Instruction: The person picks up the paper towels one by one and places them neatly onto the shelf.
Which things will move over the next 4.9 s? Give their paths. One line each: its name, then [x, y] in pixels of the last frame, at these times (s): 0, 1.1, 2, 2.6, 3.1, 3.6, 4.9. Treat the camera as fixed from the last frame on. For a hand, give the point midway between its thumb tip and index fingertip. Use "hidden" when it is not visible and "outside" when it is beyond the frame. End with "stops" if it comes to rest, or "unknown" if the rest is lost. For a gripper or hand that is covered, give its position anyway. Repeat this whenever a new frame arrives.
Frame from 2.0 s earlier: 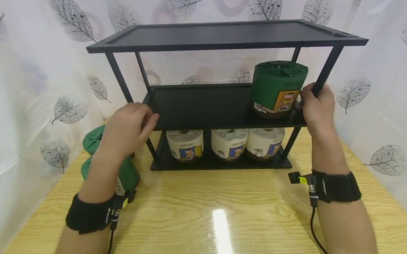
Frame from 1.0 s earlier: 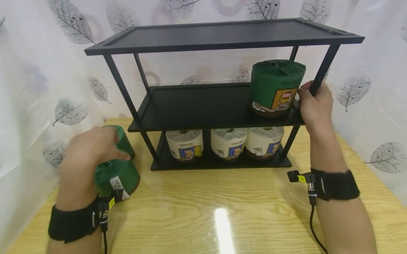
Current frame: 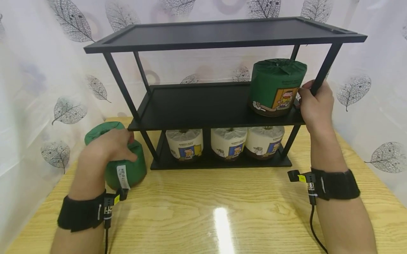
green-wrapped paper roll: [123, 165] [127, 164] [130, 170] [152, 168] [167, 153] [174, 130] [177, 103]
left hand: [134, 151] [133, 154] [131, 160] [147, 166] [147, 164] [145, 153] [173, 124]
right hand: [305, 87] [305, 87] [305, 87] [307, 78] [297, 79] stops

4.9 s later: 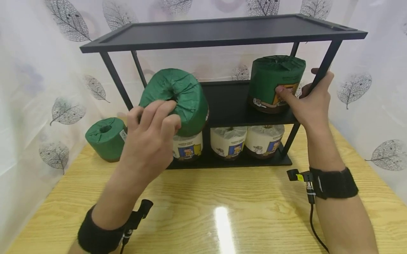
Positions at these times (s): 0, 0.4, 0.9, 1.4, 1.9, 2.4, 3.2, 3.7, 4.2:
green-wrapped paper roll: [174, 103] [180, 102] [184, 97] [186, 97] [189, 96] [200, 92] [217, 88] [225, 85] [227, 85]
left hand: [171, 124] [183, 117] [149, 99] [156, 102] [168, 104] [183, 103] [202, 99] [211, 96] [211, 98]

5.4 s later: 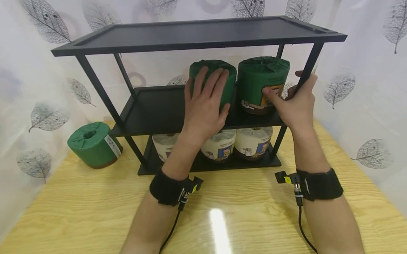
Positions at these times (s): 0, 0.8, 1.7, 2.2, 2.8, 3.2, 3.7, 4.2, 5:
left hand: [228, 85] [224, 90] [230, 92] [236, 96] [229, 94] [226, 95] [220, 94] [222, 93] [232, 96]

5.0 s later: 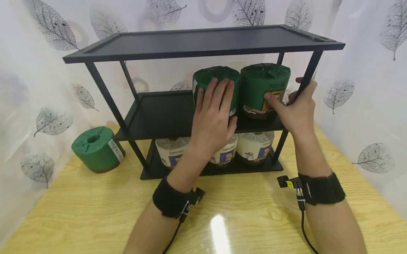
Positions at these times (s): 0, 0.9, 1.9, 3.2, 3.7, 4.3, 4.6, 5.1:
left hand: [234, 99] [229, 96] [219, 94] [234, 101] [228, 98] [218, 98] stops

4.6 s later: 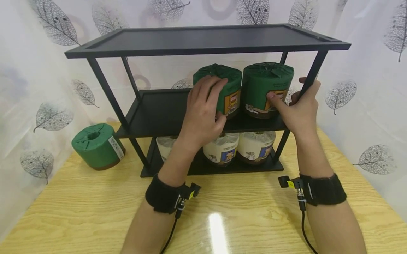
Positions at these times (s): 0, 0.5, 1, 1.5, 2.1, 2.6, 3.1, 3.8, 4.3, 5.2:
left hand: [220, 95] [219, 94] [220, 94] [219, 94] [228, 94] [228, 95] [224, 96] [219, 96] [213, 91] [206, 83]

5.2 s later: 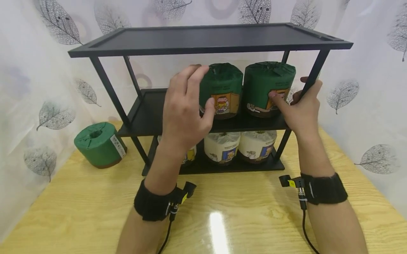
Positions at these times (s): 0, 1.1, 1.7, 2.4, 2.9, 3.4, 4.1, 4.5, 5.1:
green-wrapped paper roll: [100, 145] [100, 145] [100, 145] [100, 145] [100, 145] [100, 145] [99, 145] [104, 138] [95, 124]
left hand: [208, 82] [171, 102] [132, 101] [81, 102] [89, 109] [103, 128] [108, 134] [108, 125] [101, 111]

